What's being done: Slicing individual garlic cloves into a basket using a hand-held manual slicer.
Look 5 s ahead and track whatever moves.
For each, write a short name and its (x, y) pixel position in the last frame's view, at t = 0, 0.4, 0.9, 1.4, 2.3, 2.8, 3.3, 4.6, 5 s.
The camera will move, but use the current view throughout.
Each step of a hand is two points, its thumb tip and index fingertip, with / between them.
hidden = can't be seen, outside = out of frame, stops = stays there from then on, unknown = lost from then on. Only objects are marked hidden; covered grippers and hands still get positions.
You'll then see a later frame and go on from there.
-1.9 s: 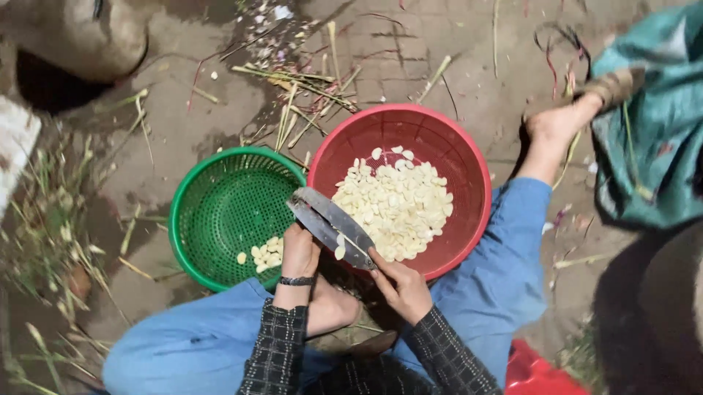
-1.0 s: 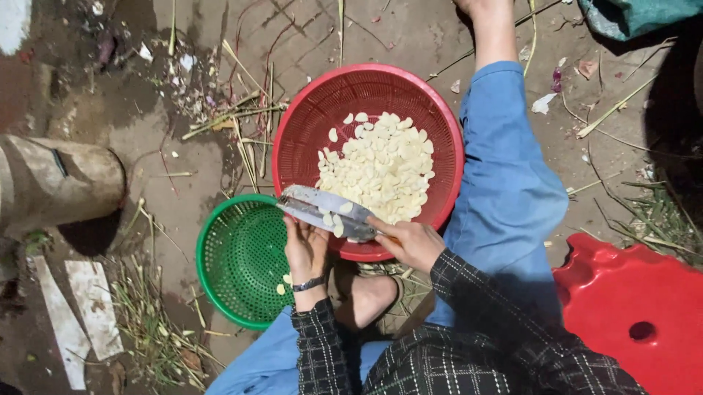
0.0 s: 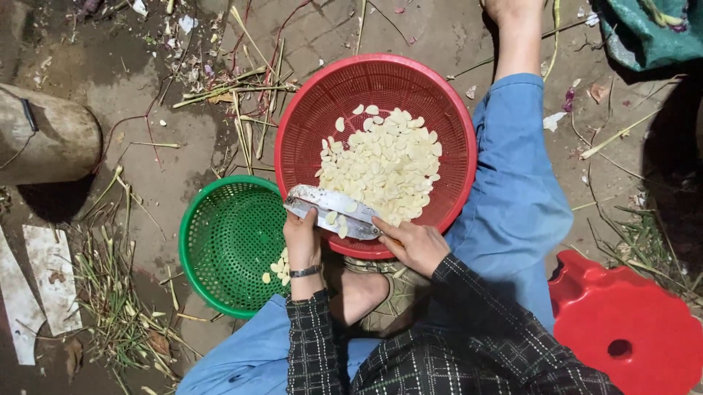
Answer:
metal slicer with orange handle: (348, 217) (352, 207) (359, 196) (333, 212) (337, 209) (339, 207) (342, 205) (382, 184) (404, 165)
left hand: (310, 206)/(302, 200) (322, 202)/(306, 198) (302, 235)/(293, 236) (290, 208)/(285, 204) (334, 230)/(334, 220) (333, 223)/(331, 203) (313, 201)/(315, 199) (331, 206)/(328, 193) (303, 237)/(303, 236)
right hand: (384, 241)/(374, 222) (387, 233)/(385, 218) (388, 226)/(382, 204) (373, 239)/(364, 219) (373, 236)/(364, 220) (377, 236)/(370, 217) (378, 233)/(370, 212) (399, 192)/(393, 191) (415, 183)/(410, 178)

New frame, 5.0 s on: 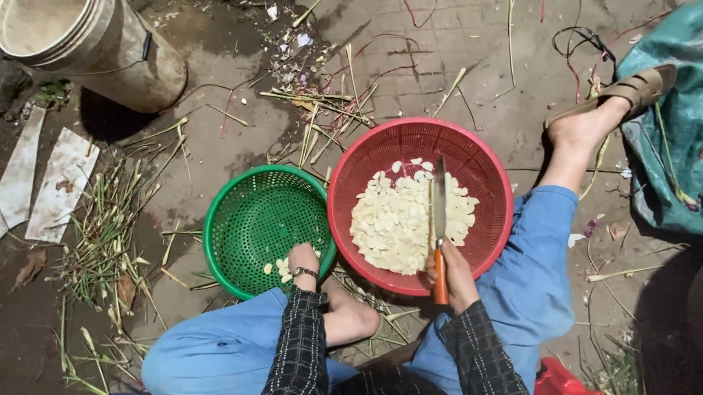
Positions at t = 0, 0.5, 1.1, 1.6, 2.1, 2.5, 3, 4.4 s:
metal slicer with orange handle: (439, 222) (406, 219) (372, 232) (379, 230) (377, 231) (382, 228) (374, 236) (380, 232)
left hand: (310, 252)/(310, 251) (317, 235)/(309, 229) (349, 228)/(353, 218) (370, 244)/(371, 228) (354, 224)/(356, 217) (368, 233)/(366, 230) (346, 217)/(347, 211) (354, 211)/(342, 199)
right hand: (445, 240)/(439, 235) (416, 256)/(417, 239) (395, 272)/(392, 249) (400, 268)/(397, 248) (399, 270)/(396, 250) (403, 265)/(400, 246) (398, 276)/(395, 254) (404, 269)/(401, 248)

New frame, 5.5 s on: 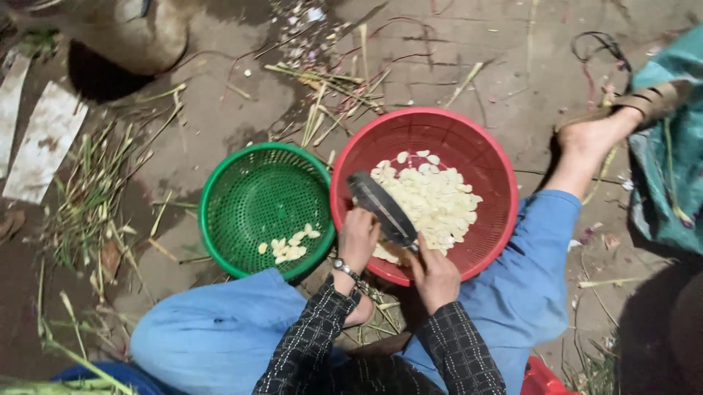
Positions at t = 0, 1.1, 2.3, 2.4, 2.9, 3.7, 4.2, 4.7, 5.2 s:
metal slicer with orange handle: (392, 221) (363, 223) (382, 217) (374, 226) (376, 222) (375, 223) (407, 211) (401, 216) (369, 224)
left hand: (379, 225)/(376, 220) (344, 212)/(343, 207) (366, 222)/(367, 218) (347, 218)/(352, 215) (356, 208)/(352, 204) (354, 204)/(348, 199) (343, 213)/(351, 198) (307, 206)/(304, 199) (349, 209)/(349, 204)
right hand: (408, 255)/(419, 233) (385, 263)/(384, 241) (401, 256)/(399, 236) (396, 265)/(394, 245) (399, 260)/(398, 239) (399, 262)/(398, 240) (417, 251)/(421, 233) (413, 253)/(417, 234) (390, 266)/(390, 243)

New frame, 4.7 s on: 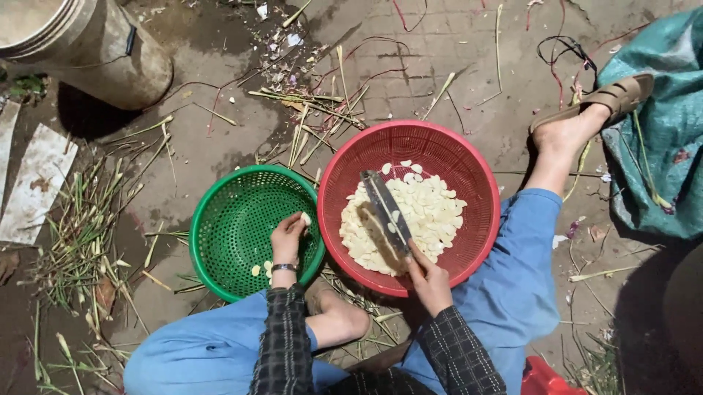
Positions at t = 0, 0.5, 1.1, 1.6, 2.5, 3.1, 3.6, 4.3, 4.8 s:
metal slicer with orange handle: (393, 225) (362, 235) (359, 236) (375, 226) (368, 230) (367, 230) (371, 230) (390, 220) (353, 237)
left hand: (302, 221)/(299, 215) (342, 222)/(342, 216) (335, 217)/(332, 211) (360, 230)/(356, 225) (344, 216)/(341, 213) (344, 217)/(329, 211) (348, 217)/(334, 201) (292, 242)/(289, 240) (332, 224)/(333, 218)
right hand: (407, 261)/(410, 242) (385, 276)/(383, 253) (383, 275)/(380, 254) (393, 263)/(390, 243) (391, 267)/(389, 247) (392, 269)/(390, 247) (394, 266)/(392, 247) (403, 260)/(405, 241) (379, 274)/(376, 252)

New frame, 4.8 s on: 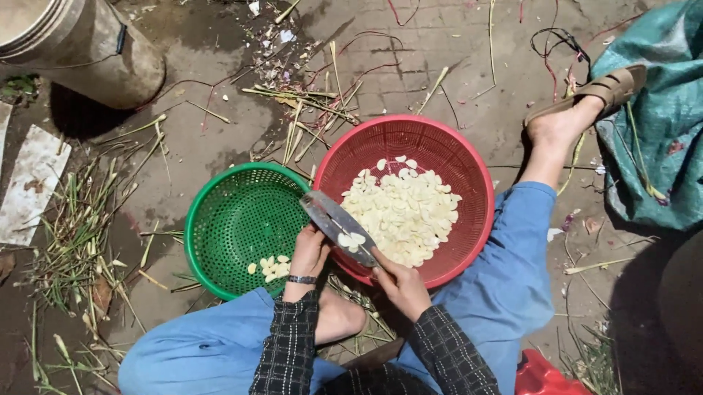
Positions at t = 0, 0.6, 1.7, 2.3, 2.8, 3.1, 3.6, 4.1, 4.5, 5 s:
metal slicer with orange handle: (349, 237) (353, 237) (364, 235) (362, 235) (365, 237) (425, 227) (422, 221) (358, 232) (353, 238) (354, 240)
left hand: (330, 224)/(330, 218) (333, 227)/(331, 222) (335, 219)/(336, 218) (339, 217)/(336, 217) (345, 218)/(330, 206) (332, 226)/(337, 209) (293, 252)/(289, 247) (319, 226)/(319, 212) (335, 223)/(329, 218) (335, 227)/(332, 223)
right hand: (376, 274)/(373, 252) (378, 275)/(375, 254) (387, 272)/(385, 250) (389, 273)/(386, 251) (388, 272)/(388, 250) (430, 239)/(422, 244) (427, 240)/(425, 232) (381, 271)/(379, 249) (379, 277)/(375, 253) (380, 277)/(376, 254)

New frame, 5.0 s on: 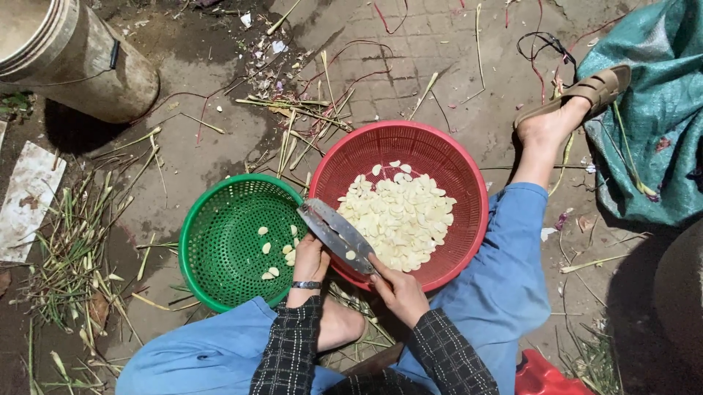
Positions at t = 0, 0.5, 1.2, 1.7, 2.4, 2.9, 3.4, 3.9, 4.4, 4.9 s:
metal slicer with orange handle: (347, 244) (349, 244) (355, 236) (353, 240) (352, 239) (436, 224) (355, 237) (349, 241) (359, 231) (355, 238)
peeled garlic clove: hidden hidden hidden hidden hidden (261, 233) (308, 221) hidden hidden hidden
left hand: (328, 231)/(325, 227) (321, 230)/(326, 223) (331, 221)/(333, 223) (327, 217)/(322, 210) (327, 225)/(309, 215) (268, 245)/(265, 233) (311, 224)/(304, 217) (332, 233)/(328, 222) (347, 240)/(344, 235) (320, 215)/(332, 218)
right hand: (374, 281)/(370, 257) (376, 280)/(371, 258) (381, 273)/(377, 250) (380, 277)/(376, 255) (380, 275)/(376, 254) (444, 241)/(438, 246) (376, 276)/(374, 254) (375, 281)/(371, 257) (383, 271)/(379, 249) (380, 276)/(377, 253)

